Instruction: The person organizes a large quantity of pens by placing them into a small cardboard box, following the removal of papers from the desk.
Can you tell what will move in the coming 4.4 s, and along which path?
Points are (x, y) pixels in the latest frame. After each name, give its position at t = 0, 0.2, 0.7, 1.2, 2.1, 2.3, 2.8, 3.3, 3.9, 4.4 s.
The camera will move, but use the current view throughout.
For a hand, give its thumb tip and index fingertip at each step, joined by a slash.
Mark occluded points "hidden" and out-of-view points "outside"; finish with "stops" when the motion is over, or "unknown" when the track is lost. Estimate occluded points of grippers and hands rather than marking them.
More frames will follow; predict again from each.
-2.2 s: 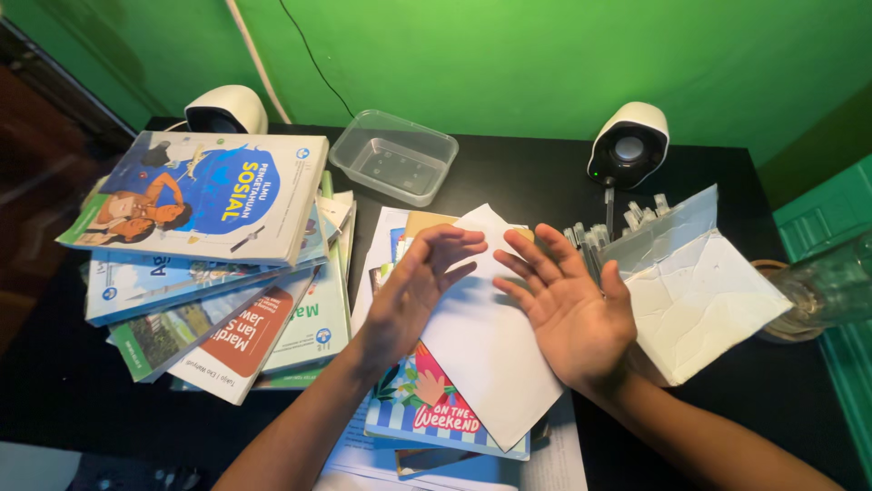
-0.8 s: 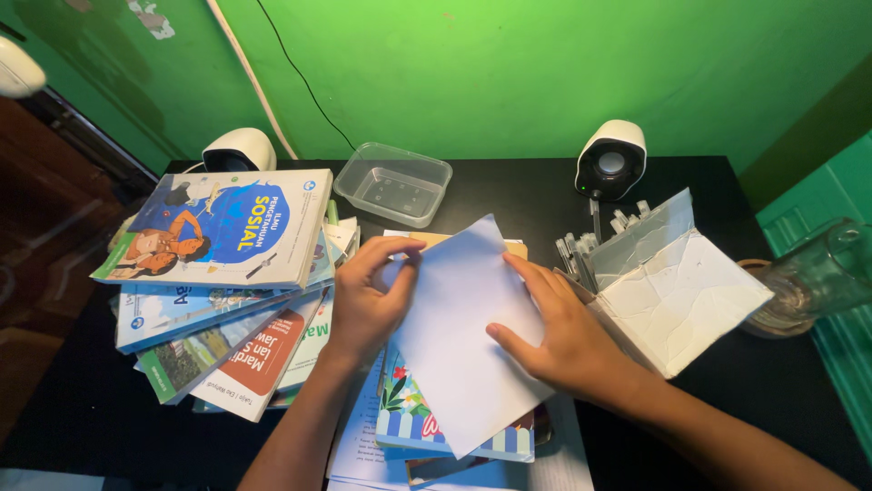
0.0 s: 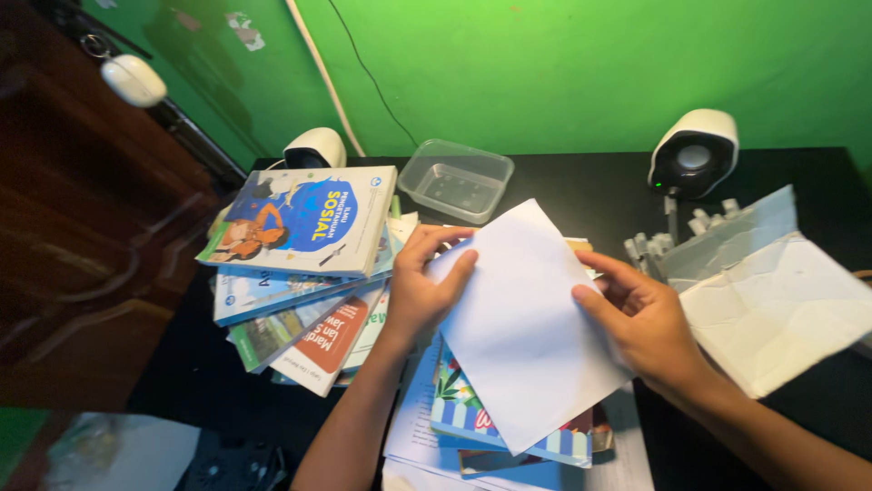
white printed assessment form: (525, 325) (528, 325) (528, 333) (527, 339) (528, 368) (527, 371) (526, 367) (517, 325) (525, 341) (514, 340)
left hand: (473, 257)/(470, 232) (481, 261)/(475, 233) (497, 270)/(489, 240) (495, 268)/(490, 241) (479, 281)/(484, 279) (483, 289)/(485, 297) (470, 288)/(450, 293) (447, 249)/(441, 262) (442, 244)/(432, 221) (463, 256)/(419, 196)
right hand: (578, 295)/(575, 258) (575, 296)/(572, 257) (568, 296)/(562, 261) (566, 299)/(559, 270) (563, 308)/(555, 282) (562, 311)/(553, 285) (567, 315)/(560, 304) (603, 435)/(595, 414) outside/(525, 469) (531, 469)/(525, 432)

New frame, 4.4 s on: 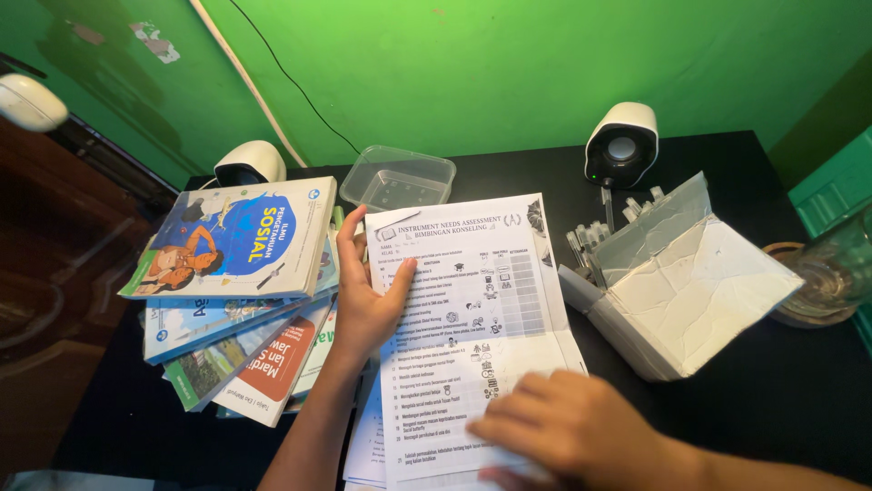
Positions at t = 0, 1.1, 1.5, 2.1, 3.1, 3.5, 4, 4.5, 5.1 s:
small white cardboard box: (685, 286) (685, 286) (685, 286) (669, 289) (669, 291) (671, 292) (665, 293) (677, 269) (677, 289)
left hand: (412, 263)/(361, 207) (425, 273)/(362, 201) (442, 284)/(376, 205) (593, 335)/(594, 274) (576, 298)/(585, 283) (602, 338)/(596, 280) (598, 339)/(577, 291) (603, 330)/(584, 282) (600, 342)/(577, 295)
right hand: (494, 470)/(486, 433) (556, 345)/(566, 321) (649, 293)/(662, 279) (654, 304)/(672, 250) (705, 367)/(728, 247) (693, 363)/(723, 240) (697, 354)/(724, 241) (697, 322)/(713, 218) (717, 351)/(728, 245)

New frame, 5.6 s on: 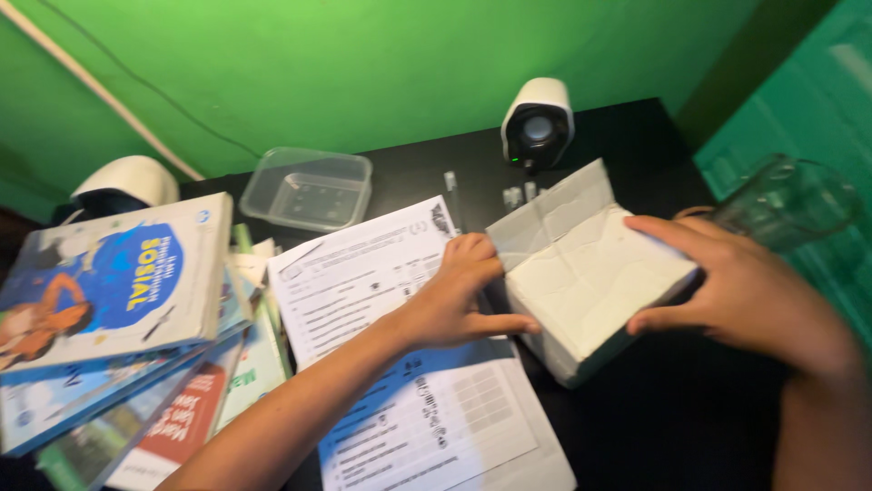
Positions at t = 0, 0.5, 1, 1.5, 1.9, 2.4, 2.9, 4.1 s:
small white cardboard box: (589, 280) (593, 292) (553, 303) (544, 306) (535, 302) (551, 313) (566, 321) (611, 304)
bunch of clear-capped black pens: (520, 196) (520, 196) (520, 196) (531, 229) (538, 225) (539, 238) (547, 249) (534, 220)
left hand: (530, 337)/(486, 294) (522, 348)/(526, 293) (502, 282)/(510, 260) (522, 243)/(535, 219) (517, 289)/(574, 181) (512, 295)/(576, 186) (522, 279)/(567, 194) (615, 273)/(586, 293)
right hand: (627, 330)/(636, 223) (633, 349)/(622, 225) (544, 289)/(546, 217) (539, 259)/(548, 247) (522, 316)/(535, 250) (516, 314)/(548, 261) (530, 321)/(559, 266) (632, 408)/(697, 240)

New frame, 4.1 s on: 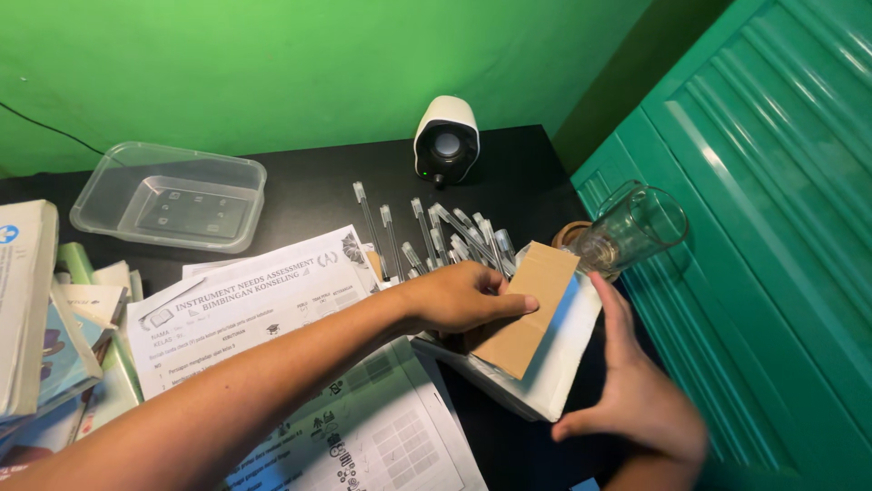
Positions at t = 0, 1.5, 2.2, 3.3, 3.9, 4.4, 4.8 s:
small white cardboard box: (529, 334) (521, 328) (512, 320) (499, 312) (495, 305) (491, 299) (485, 297)
bunch of clear-capped black pens: (454, 248) (453, 277) (438, 267) (418, 236) (414, 232) (409, 226) (406, 222)
left hand: (534, 305)/(503, 322) (454, 349)/(501, 261) (452, 344)/(490, 262) (450, 335)/(475, 273) (449, 329)/(469, 261) (443, 323)/(459, 248) (441, 321)/(456, 246)
right hand: (551, 439)/(600, 273) (546, 412)/(554, 299) (558, 403)/(544, 290) (547, 387)/(528, 277) (544, 379)/(525, 269) (536, 369)/(519, 263) (531, 361)/(515, 258)

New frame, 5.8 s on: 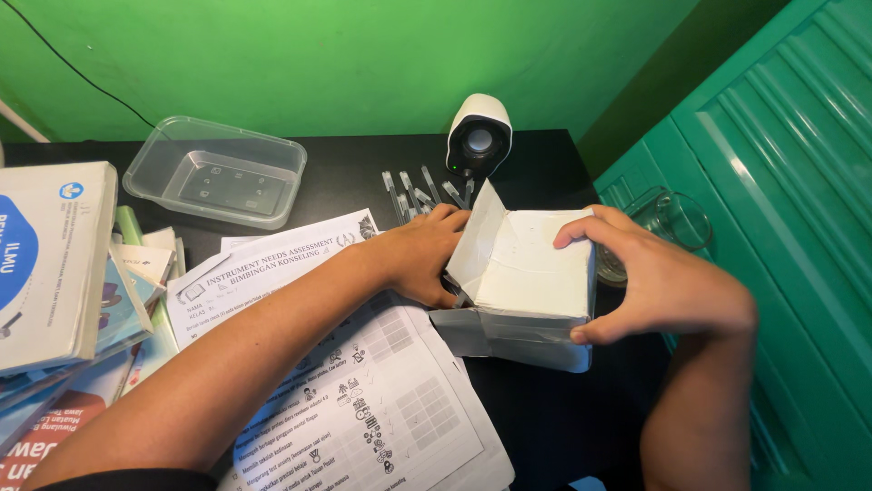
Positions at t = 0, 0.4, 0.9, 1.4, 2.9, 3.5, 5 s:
small white cardboard box: (525, 280) (539, 282) (544, 280) (537, 282) (526, 277) (534, 282) (599, 315)
bunch of clear-capped black pens: (439, 207) (452, 240) (458, 251) (450, 251) (435, 211) (450, 247) (491, 272)
left hand: (452, 304)/(483, 246) (457, 310)/(486, 233) (447, 307)/(490, 232) (444, 290)/(484, 229) (453, 287)/(482, 236) (459, 289)/(485, 232) (461, 295)/(493, 245)
right hand: (574, 339)/(552, 244) (599, 347)/(567, 251) (605, 344)/(571, 248) (597, 349)/(565, 252) (585, 333)/(547, 241) (593, 343)/(562, 250) (650, 392)/(622, 289)

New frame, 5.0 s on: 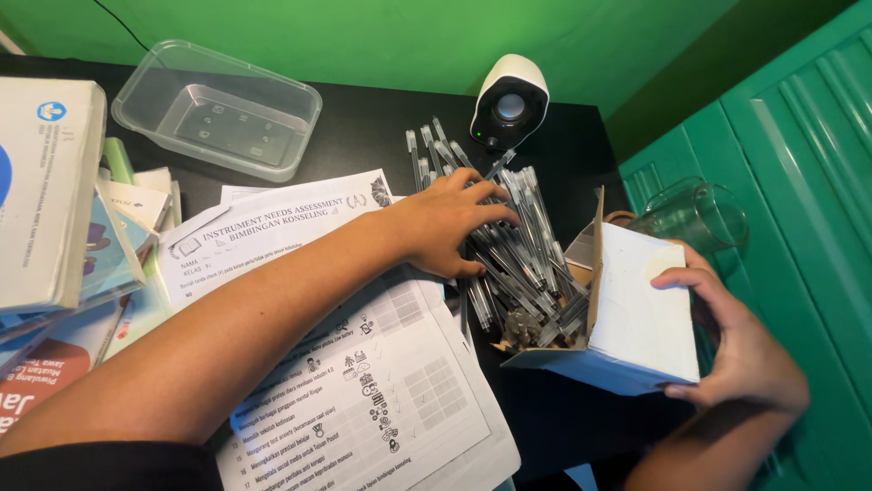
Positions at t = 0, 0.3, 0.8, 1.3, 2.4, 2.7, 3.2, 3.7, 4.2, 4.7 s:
small white cardboard box: (623, 311) (625, 313) (627, 316) (644, 325) (650, 332) (664, 350) (677, 362) (684, 375) (677, 376) (664, 383)
bunch of clear-capped black pens: (511, 252) (508, 257) (498, 229) (506, 231) (508, 238) (511, 234) (518, 237) (517, 236) (513, 233) (513, 242)
left hand: (475, 273)/(516, 224) (492, 293)/(539, 241) (513, 363)/(585, 315) (512, 354)/(562, 311) (520, 366)/(564, 338) (518, 361)/(564, 334) (513, 354)/(566, 329) (514, 351)/(568, 323) (524, 356)/(577, 317) (548, 400)/(629, 362)
right hand: (667, 396)/(651, 286) (672, 399)/(651, 286) (670, 405)/(652, 293) (697, 415)/(672, 301) (702, 421)/(677, 309) (717, 442)/(704, 324) (713, 456)/(722, 344) (726, 474)/(736, 358) (724, 477)/(725, 354) (714, 489)/(713, 358)

